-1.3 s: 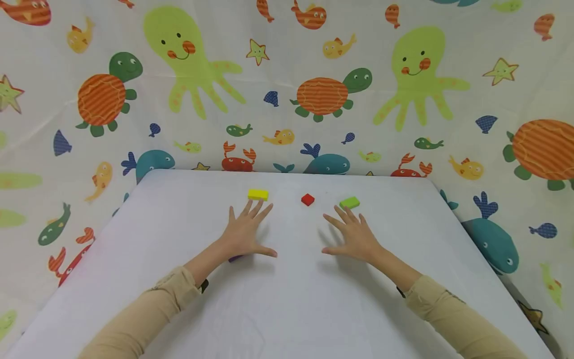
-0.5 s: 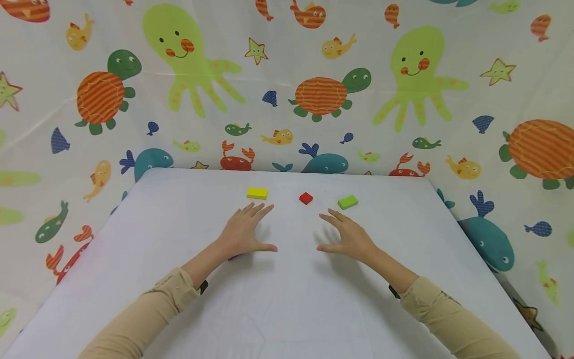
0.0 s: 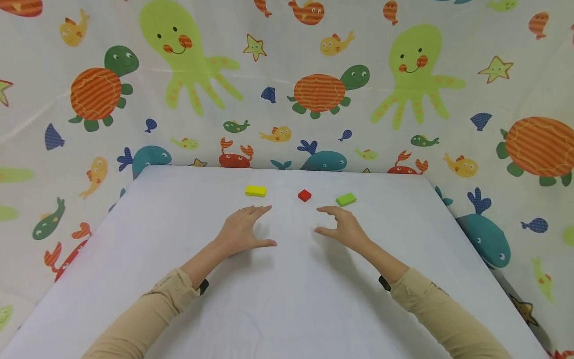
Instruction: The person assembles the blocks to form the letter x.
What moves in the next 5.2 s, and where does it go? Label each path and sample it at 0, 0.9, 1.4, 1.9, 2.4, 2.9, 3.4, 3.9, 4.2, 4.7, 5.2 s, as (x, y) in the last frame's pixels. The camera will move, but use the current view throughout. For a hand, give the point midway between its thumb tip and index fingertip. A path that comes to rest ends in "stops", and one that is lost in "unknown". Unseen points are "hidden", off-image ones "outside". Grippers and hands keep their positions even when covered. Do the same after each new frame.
left hand: (268, 225) (269, 221) (285, 212) (291, 198) (301, 193) (299, 192) (299, 194) (301, 200) (299, 198) (295, 198) (289, 199)
right hand: (311, 221) (315, 214) (318, 216) (324, 221) (336, 225) (343, 227) (348, 231) (351, 233) (350, 235) (352, 236) (354, 238)

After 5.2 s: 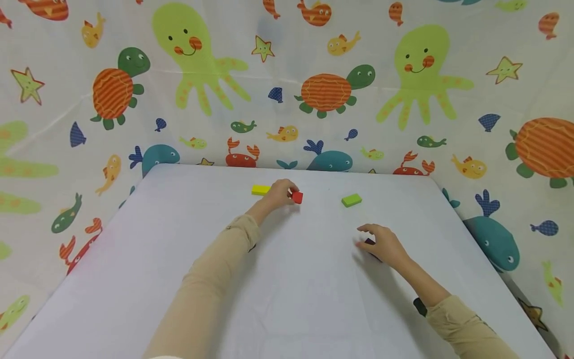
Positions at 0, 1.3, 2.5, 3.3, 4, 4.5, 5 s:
small red square block: (297, 197) (303, 224) (306, 226) stops
dark purple rectangular block: (372, 249) (372, 249) (372, 247) (361, 244) (340, 237) (330, 236) (320, 235)
left hand: (292, 197) (299, 222) (301, 226) stops
right hand: (354, 238) (363, 245) (368, 247) (356, 244) (335, 237) (323, 235) (313, 235)

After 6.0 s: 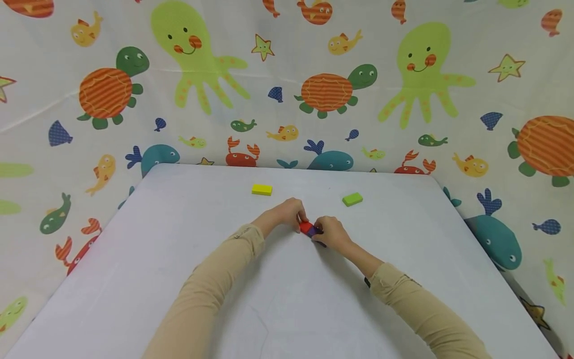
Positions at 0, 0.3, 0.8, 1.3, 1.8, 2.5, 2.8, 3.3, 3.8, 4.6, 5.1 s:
left hand: (299, 227) (300, 228) (300, 228) (301, 228) (302, 225) (302, 224) (300, 223) (289, 222) (275, 226) (251, 234) (246, 241)

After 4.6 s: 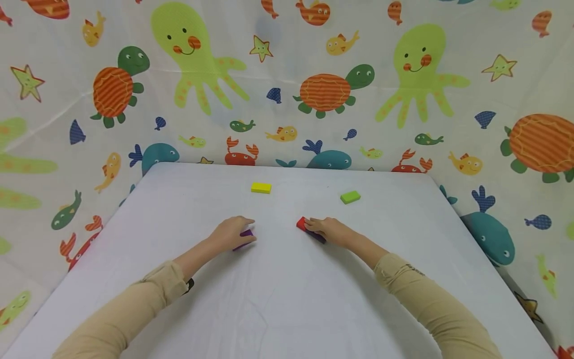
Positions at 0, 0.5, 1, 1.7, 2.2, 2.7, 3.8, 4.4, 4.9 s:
bright purple rectangular block: (244, 239) (244, 239) (244, 238) (245, 237) (242, 238) (244, 241) (278, 241) (290, 237) (293, 234)
left hand: (249, 231) (244, 238) (241, 243) (240, 242) (238, 243) (241, 245) (275, 246) (287, 241) (291, 238)

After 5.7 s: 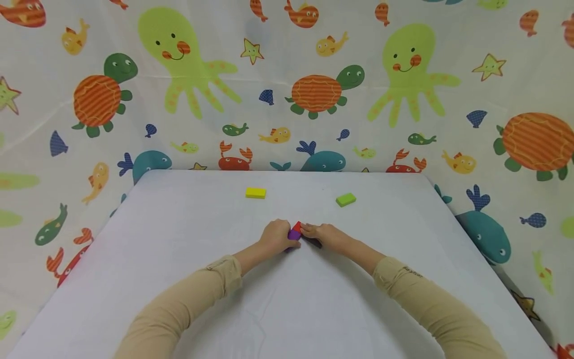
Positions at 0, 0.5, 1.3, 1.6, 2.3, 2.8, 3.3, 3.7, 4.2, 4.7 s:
left hand: (289, 243) (290, 243) (290, 242) (290, 242) (289, 241) (294, 243) (295, 236) (304, 240) (303, 243) (303, 245)
right hand: (303, 234) (303, 234) (303, 234) (302, 232) (299, 228) (300, 225) (304, 220) (314, 212) (323, 198) (339, 200)

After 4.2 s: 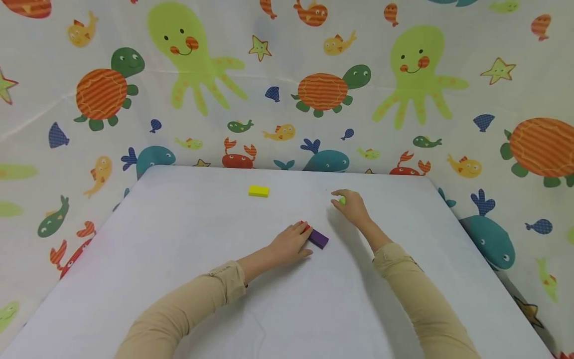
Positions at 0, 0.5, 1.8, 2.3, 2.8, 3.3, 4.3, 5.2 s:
light green rectangular block: (343, 200) (343, 200) (349, 202) (346, 197) (337, 198) (333, 197) (330, 194) (322, 203)
right hand: (327, 198) (343, 201) (343, 204) (342, 199) (331, 198) (325, 195) (326, 187) (320, 194)

